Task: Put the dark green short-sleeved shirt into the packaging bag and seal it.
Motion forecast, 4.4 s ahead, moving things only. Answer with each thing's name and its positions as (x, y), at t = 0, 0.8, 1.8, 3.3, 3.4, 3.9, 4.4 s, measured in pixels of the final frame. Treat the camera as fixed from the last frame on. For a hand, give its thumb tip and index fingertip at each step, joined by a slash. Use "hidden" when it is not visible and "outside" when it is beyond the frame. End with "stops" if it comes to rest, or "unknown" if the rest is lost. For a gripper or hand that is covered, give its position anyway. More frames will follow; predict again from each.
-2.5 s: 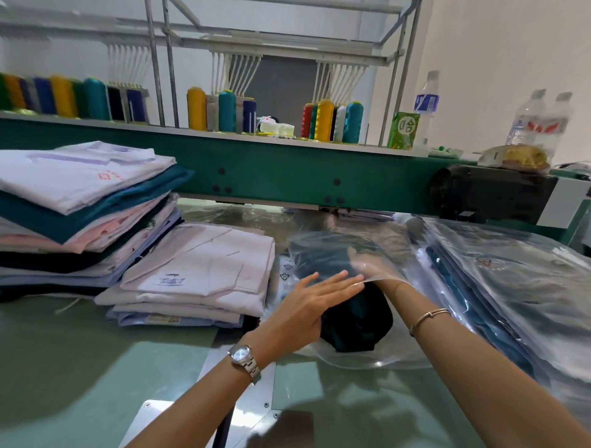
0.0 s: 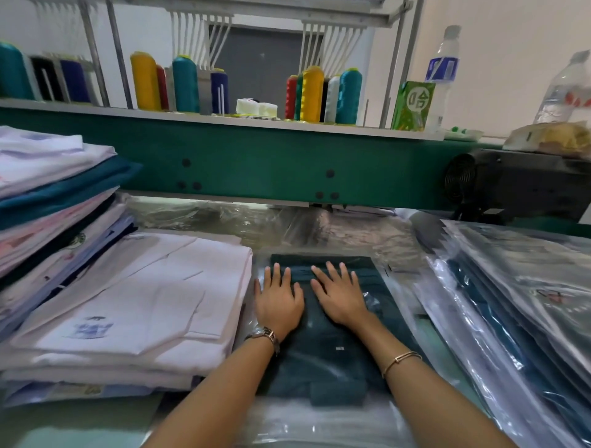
dark green short-sleeved shirt: (328, 323) (336, 321) (338, 335) (340, 344) (340, 345) (338, 346) (332, 329)
clear plastic packaging bag: (328, 337) (337, 332) (336, 347) (344, 360) (344, 361) (341, 360) (332, 344)
left hand: (293, 279)/(284, 262) (314, 287)/(305, 251) outside (274, 431)/(266, 440) (251, 428)/(244, 439) (216, 420)/(215, 416) (246, 324)/(249, 318)
right hand: (314, 280)/(315, 265) (326, 289)/(330, 277) (450, 391)/(447, 385) (486, 438)/(479, 419) (490, 439)/(483, 419) (487, 414)/(486, 408) (421, 351)/(420, 348)

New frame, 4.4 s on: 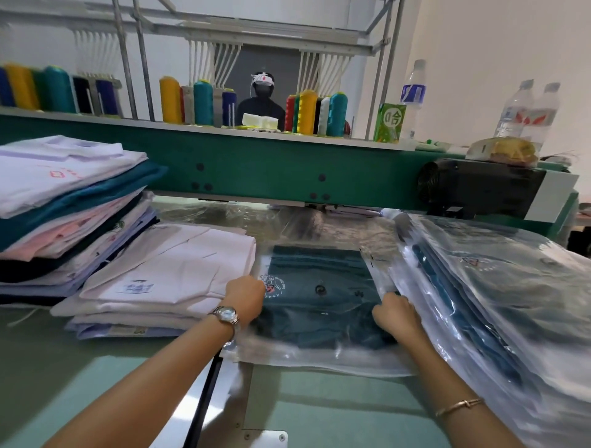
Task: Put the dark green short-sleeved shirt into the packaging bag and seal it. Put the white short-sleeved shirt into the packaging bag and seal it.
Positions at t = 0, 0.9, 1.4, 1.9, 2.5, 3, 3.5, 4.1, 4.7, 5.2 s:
dark green short-sleeved shirt: (319, 296) (322, 296) (316, 274) (384, 217) outside (559, 283) (514, 268) stops
clear plastic packaging bag: (319, 307) (322, 308) (315, 289) (392, 232) outside (576, 290) (550, 285) (495, 275) stops
left hand: (252, 291)/(254, 288) (266, 276)/(264, 283) (261, 244)/(258, 246) (308, 188)/(308, 193) (484, 226)/(480, 234) (473, 266)/(468, 273) (398, 280)/(400, 275) (250, 317)/(262, 315) (226, 332)/(247, 320) (253, 322)/(253, 320)
right hand: (387, 311)/(387, 310) (383, 295)/(380, 300) (376, 241)/(372, 245) (448, 177)/(449, 184) outside outside (529, 241)/(540, 229) (303, 329)/(298, 310) (272, 351)/(274, 332) (285, 328)/(282, 328)

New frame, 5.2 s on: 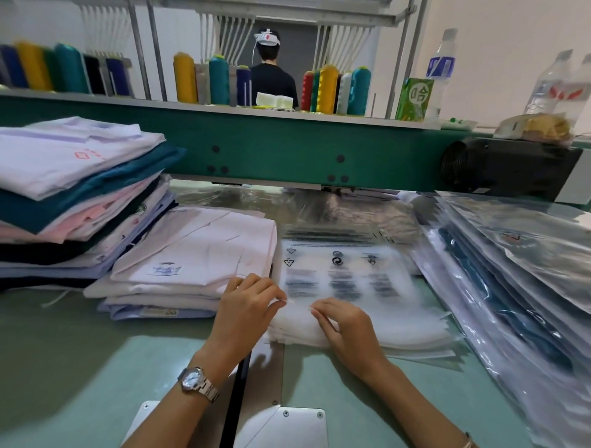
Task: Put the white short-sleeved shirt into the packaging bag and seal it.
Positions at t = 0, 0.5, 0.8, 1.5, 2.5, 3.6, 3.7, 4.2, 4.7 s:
clear plastic packaging bag: (346, 289) (346, 287) (343, 288) (345, 290) (346, 284) (339, 275) (339, 275) (345, 283) (344, 285)
left hand: (282, 304)/(282, 302) (286, 310)/(284, 310) (267, 301)/(267, 301) (259, 299)/(262, 300) (265, 300)/(266, 299) (329, 340)/(337, 327) (328, 346)/(339, 329) (319, 308)/(325, 307) (257, 308)/(265, 268)
right hand: (315, 310)/(311, 310) (298, 309)/(302, 310) (322, 312)/(332, 320) (451, 341)/(446, 338) (325, 302)/(322, 299) (369, 279)/(366, 259) (368, 284)/(364, 262) (360, 311)/(349, 298) (360, 316)/(350, 306)

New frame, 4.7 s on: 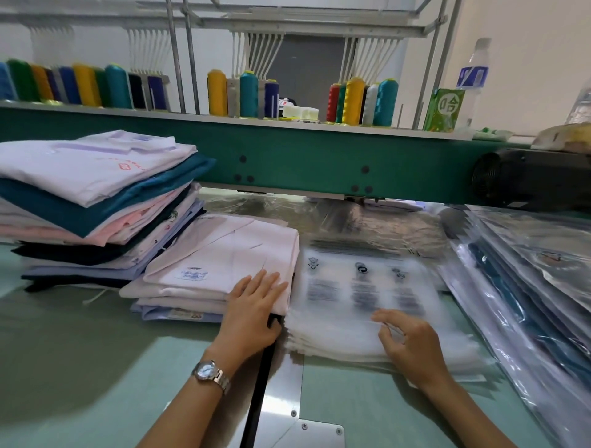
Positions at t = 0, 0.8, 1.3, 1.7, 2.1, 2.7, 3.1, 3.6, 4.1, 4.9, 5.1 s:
white short-sleeved shirt: (222, 258) (220, 257) (228, 261) (253, 288) (258, 296) (269, 296) (281, 296) (286, 284) (406, 274) (487, 346) (487, 351)
clear plastic packaging bag: (368, 299) (372, 302) (372, 302) (372, 302) (372, 302) (372, 302) (372, 302) (372, 302) (372, 302) (371, 316) (371, 316)
left hand: (279, 317)/(287, 277) (260, 252)/(252, 246) (282, 265)/(278, 251) (305, 274)/(297, 267) (186, 295)/(173, 322) (231, 286)/(230, 279) (279, 313)/(275, 310) (214, 282)/(237, 282) (305, 294)/(304, 277) (356, 326)/(352, 326) (350, 323)/(347, 318)
right hand: (383, 331)/(372, 321) (343, 297)/(330, 285) (276, 248)/(294, 240) (314, 285)/(318, 241) (318, 296)/(305, 281) (291, 251)/(290, 276) (249, 244)/(269, 270) (283, 268)/(299, 268) (404, 246)/(420, 237) (472, 315)/(486, 315) (470, 321)/(487, 323)

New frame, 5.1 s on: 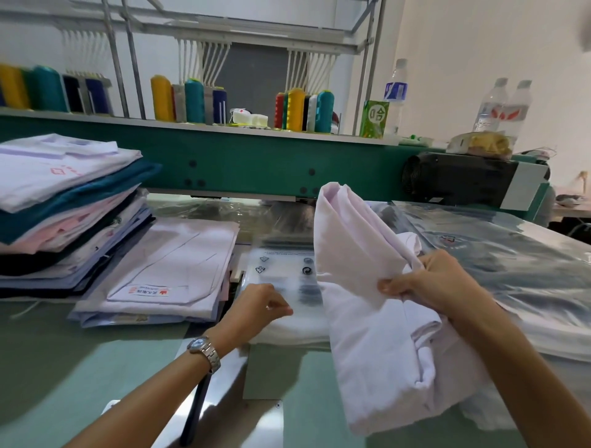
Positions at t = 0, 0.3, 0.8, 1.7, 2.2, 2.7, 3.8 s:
white short-sleeved shirt: (388, 314) (386, 322) (387, 337) (368, 350) (359, 350) (354, 344) (351, 313)
clear plastic packaging bag: (295, 294) (294, 292) (288, 291) (327, 265) (327, 261) (329, 264) (303, 243)
left hand: (291, 310)/(290, 306) (286, 317)/(284, 308) (272, 302)/(282, 310) (298, 284)/(304, 250) (300, 278)/(311, 242) (295, 283)/(307, 250) (310, 266)/(361, 231)
right hand: (379, 292)/(390, 292) (382, 298)/(398, 302) (378, 315)/(388, 314) (367, 348)/(375, 348) (369, 346)/(365, 341) (366, 344)/(368, 339) (337, 275)/(340, 255)

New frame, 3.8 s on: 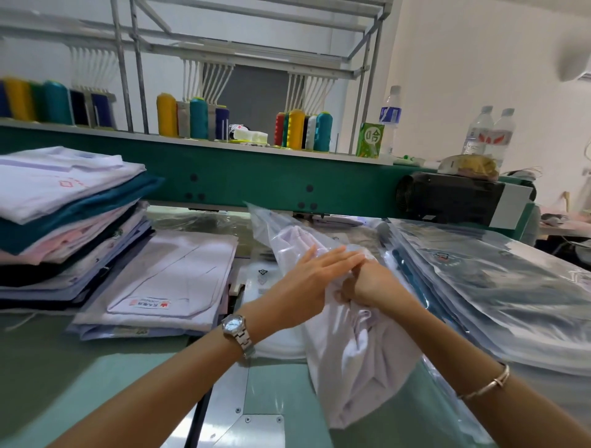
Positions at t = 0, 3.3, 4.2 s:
white short-sleeved shirt: (351, 328) (314, 304) (311, 311)
clear plastic packaging bag: (309, 259) (316, 312) (315, 320)
left hand: (312, 281)/(362, 248) (307, 271)/(295, 257) (301, 290)/(287, 271)
right hand: (337, 290)/(340, 271) (312, 282)/(321, 267) (312, 303)/(332, 285)

